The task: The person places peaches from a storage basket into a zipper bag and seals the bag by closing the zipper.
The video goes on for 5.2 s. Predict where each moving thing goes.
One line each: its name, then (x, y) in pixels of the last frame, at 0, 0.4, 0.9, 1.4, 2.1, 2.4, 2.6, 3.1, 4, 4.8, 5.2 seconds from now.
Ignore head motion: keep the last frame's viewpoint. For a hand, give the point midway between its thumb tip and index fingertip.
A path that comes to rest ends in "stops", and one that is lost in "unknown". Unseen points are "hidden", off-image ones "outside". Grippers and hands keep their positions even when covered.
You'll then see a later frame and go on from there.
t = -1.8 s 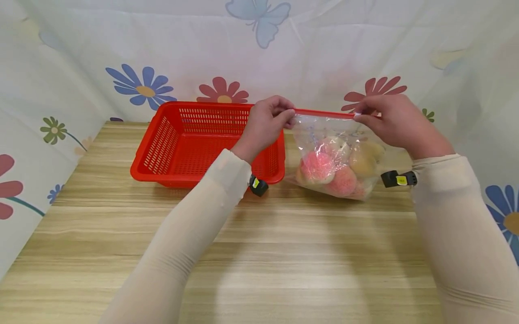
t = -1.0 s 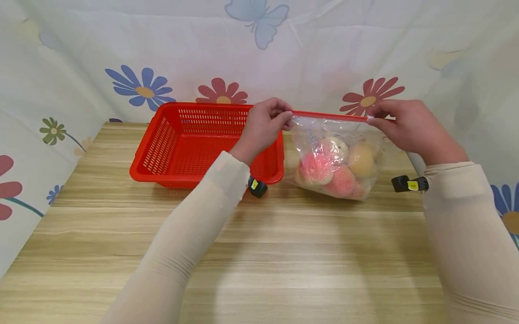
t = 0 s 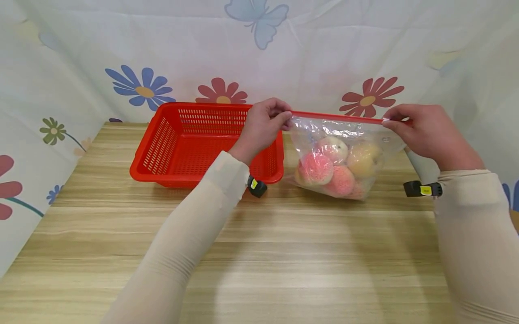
clear zipper bag of peaches: (339, 157) (340, 157) (339, 157) (340, 157) (341, 157) (341, 156) (342, 156) (340, 155) (320, 158) stops
white zipper slider: (385, 121) (393, 121) (399, 122) (406, 123) (416, 124) (417, 126) (418, 128) (418, 138) (356, 174) (338, 192) (340, 195)
left hand: (287, 114) (287, 114) (287, 114) (287, 114) (286, 114) (287, 113) (289, 110) (292, 99) (298, 89) (294, 93) (295, 95)
right hand: (376, 123) (382, 123) (389, 123) (396, 125) (406, 126) (406, 128) (408, 130) (408, 141) (348, 179) (321, 122) (309, 117)

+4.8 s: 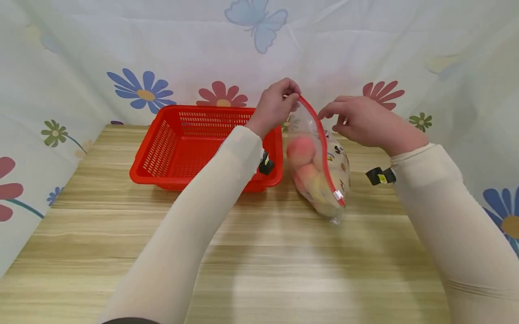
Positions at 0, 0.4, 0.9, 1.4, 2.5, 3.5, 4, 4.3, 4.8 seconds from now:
clear zipper bag of peaches: (318, 164) (318, 165) (321, 165) (325, 160) (345, 177) (341, 178) (338, 172) (336, 170) (334, 169)
white zipper slider: (338, 195) (339, 199) (340, 204) (337, 204) hidden hidden hidden hidden (293, 130)
left hand: (294, 96) (295, 98) (299, 124) (322, 193) (302, 140) (303, 129) (301, 124) (311, 130) (328, 157)
right hand: (321, 125) (308, 121) (308, 122) (314, 119) (386, 146) (370, 134) (356, 132) (352, 133) (341, 134)

